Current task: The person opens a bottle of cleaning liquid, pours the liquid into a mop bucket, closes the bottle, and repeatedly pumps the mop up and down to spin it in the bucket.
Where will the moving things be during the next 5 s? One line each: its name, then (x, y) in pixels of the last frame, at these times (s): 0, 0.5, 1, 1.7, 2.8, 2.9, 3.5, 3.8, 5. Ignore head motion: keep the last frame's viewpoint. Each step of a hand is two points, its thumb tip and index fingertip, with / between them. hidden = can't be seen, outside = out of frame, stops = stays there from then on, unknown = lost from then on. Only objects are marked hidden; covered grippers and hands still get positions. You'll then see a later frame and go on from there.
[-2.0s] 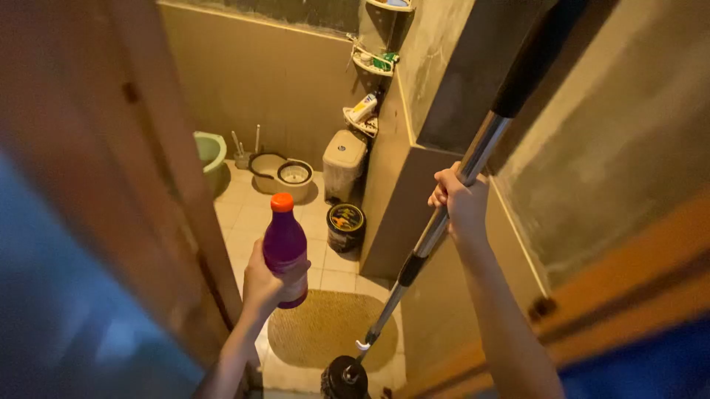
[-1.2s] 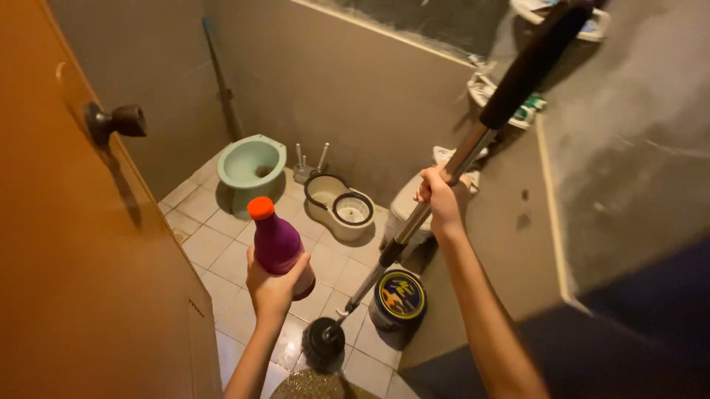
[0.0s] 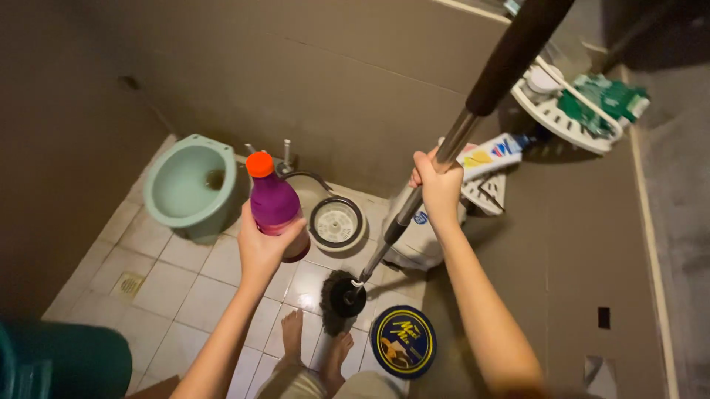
purple cleaning liquid bottle: (276, 208) (318, 187) (357, 198) (388, 219) (316, 194) (308, 190) (290, 160) (290, 165) (293, 131)
orange bottle cap: (260, 164) (315, 143) (368, 153) (405, 179) (320, 150) (305, 143) (251, 131) (237, 148) (251, 100)
spin mop with metal pole and black grip: (422, 188) (462, 244) (456, 274) (444, 306) (380, 306) stops
left hand: (303, 222)/(268, 197) (337, 202)/(313, 176) (371, 220)/(355, 182) (399, 245)/(388, 203) (333, 212)/(311, 179) (326, 205)/(304, 175) (236, 139)/(225, 115) (252, 145)/(237, 141) (244, 91)/(239, 107)
right hand: (418, 153)/(426, 167) (456, 208)/(464, 225) (473, 255)/(472, 261) (493, 301)/(494, 312) (359, 214)/(358, 182) (329, 225)/(326, 179) (292, 192)/(289, 147) (301, 194)/(292, 150) (297, 161)/(309, 117)

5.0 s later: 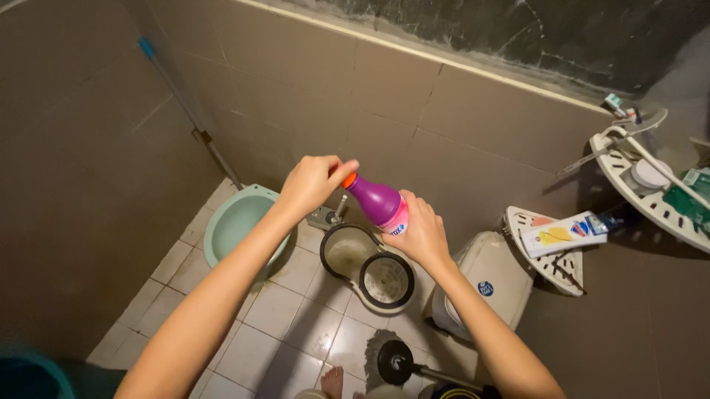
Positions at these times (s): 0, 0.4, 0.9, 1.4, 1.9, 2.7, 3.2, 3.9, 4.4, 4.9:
purple cleaning liquid bottle: (384, 207) (386, 204) (401, 212) (389, 212) (384, 204) (378, 192) (394, 193) (399, 196) (399, 190) (391, 179)
orange bottle cap: (349, 178) (348, 170) (279, 185) (256, 215) (254, 218) (245, 224) (251, 223) (258, 225) (253, 228) (244, 233)
left hand: (346, 172)/(335, 183) (344, 174)/(349, 165) (276, 180)/(279, 189) (253, 207)/(257, 219) (250, 210)/(254, 223) (242, 215)/(244, 231) (249, 214)/(251, 229) (255, 216)/(257, 232) (251, 220)/(253, 234) (241, 225)/(244, 238)
right hand: (386, 238)/(401, 194) (386, 230)/(396, 193) (400, 233)/(406, 201) (385, 230)/(391, 204) (380, 217)/(385, 195) (373, 206)/(379, 182) (393, 204)/(396, 184) (398, 205)/(399, 186) (398, 194)/(399, 180) (390, 186)/(390, 169)

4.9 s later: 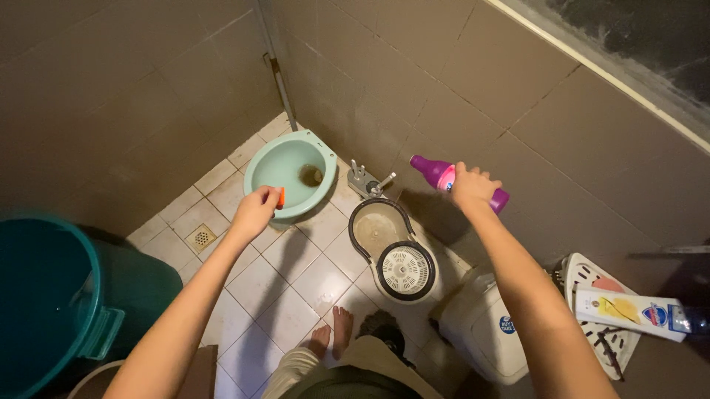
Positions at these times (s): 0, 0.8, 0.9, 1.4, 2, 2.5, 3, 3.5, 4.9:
purple cleaning liquid bottle: (456, 183) (448, 204) (452, 206) (476, 183) (450, 181) (445, 209) (496, 243) (544, 300) (560, 359)
orange bottle cap: (280, 196) (285, 197) (288, 198) (286, 198) (282, 199) (386, 167) (477, 189) (565, 232) (602, 348)
left hand: (280, 188)/(279, 200) (285, 188)/(282, 203) (289, 188)/(286, 203) (287, 188)/(284, 203) (280, 192)/(279, 199) (381, 177)/(383, 157) (475, 195)/(457, 185) (541, 248)/(553, 223) (555, 325)/(571, 317)
right hand: (452, 190)/(460, 170) (450, 210)/(451, 194) (454, 211)/(455, 196) (480, 181)/(481, 173) (445, 197)/(466, 175) (424, 226)/(452, 193) (473, 259)/(521, 229) (503, 308)/(548, 276) (531, 346)/(552, 337)

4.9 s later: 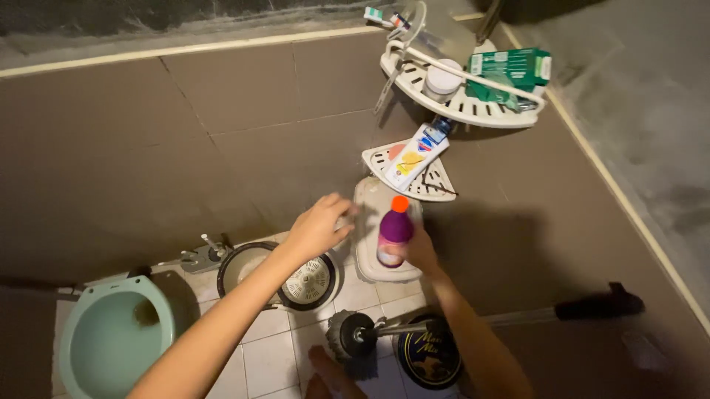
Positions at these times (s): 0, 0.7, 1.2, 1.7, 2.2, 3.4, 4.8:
orange bottle cap: (399, 204) (408, 226) stops
spin mop with metal pole and black grip: (488, 320) (488, 320) (488, 320) (477, 326) (390, 318) (381, 260) (159, 194)
left hand: (351, 229)/(354, 212) (309, 233)/(308, 230) (296, 232)/(297, 225) (335, 237)/(333, 229) (380, 305)/(389, 268) (356, 280)/(345, 244) (135, 188)/(124, 158)
right hand: (382, 244)/(390, 223) (387, 245)/(410, 230) (474, 269)/(480, 241) (572, 311)/(573, 300) (392, 289)/(403, 263) (357, 230)/(363, 253) (153, 187)/(154, 195)

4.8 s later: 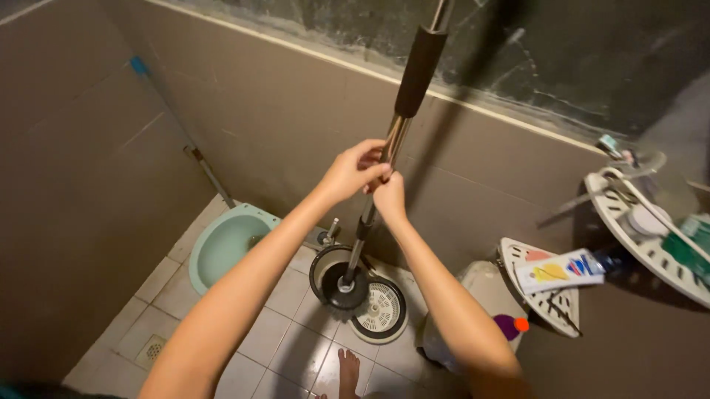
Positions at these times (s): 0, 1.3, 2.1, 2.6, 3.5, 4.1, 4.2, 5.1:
spin mop with metal pole and black grip: (383, 177) (347, 186) (363, 200) (371, 175) (359, 197) (349, 220) (350, 219) (387, 141)
left hand: (386, 167)/(386, 145) (347, 197)/(342, 190) (356, 220)/(349, 209) (368, 209)/(360, 197) (359, 210)/(358, 216) (352, 227)/(351, 218) (355, 226)/(350, 215) (396, 158)/(389, 162)
right hand: (370, 169)/(366, 174) (340, 213)/(338, 212) (347, 237)/(348, 227) (353, 166)/(356, 163) (344, 168)/(350, 173) (335, 204)/(337, 204) (335, 207)/(337, 209) (381, 90)/(392, 105)

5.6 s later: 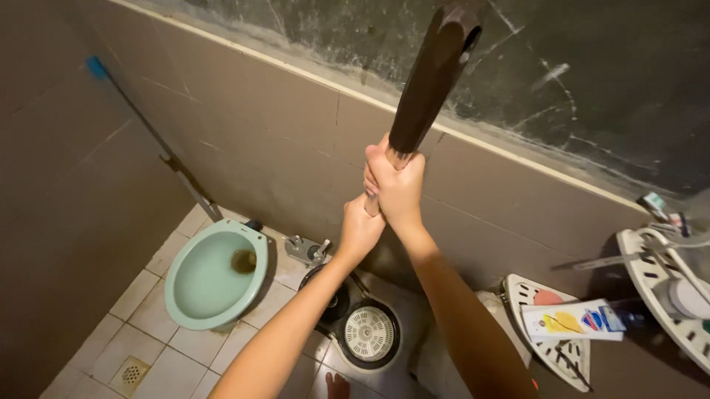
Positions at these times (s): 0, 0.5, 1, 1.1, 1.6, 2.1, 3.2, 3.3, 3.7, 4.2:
spin mop with metal pole and black grip: (379, 191) (369, 194) (361, 224) (360, 231) (374, 211) (403, 188) (375, 195) (372, 202) (364, 241) (391, 195)
left hand: (390, 201)/(383, 200) (374, 216)/(368, 218) (357, 238)/(360, 245) (359, 248)/(361, 244) (383, 227)/(374, 230) (412, 193)/(400, 201) (381, 211)/(375, 208) (375, 219)/(373, 218) (364, 246)/(363, 235) (396, 204)/(393, 209)
right hand: (371, 147)/(382, 165) (355, 174)/(361, 183) (346, 214)/(352, 219) (344, 221)/(350, 228) (359, 193)/(370, 206) (399, 146)/(411, 168) (363, 183)/(368, 193) (359, 189)/(364, 199) (349, 235)/(353, 238) (376, 167)/(389, 185)

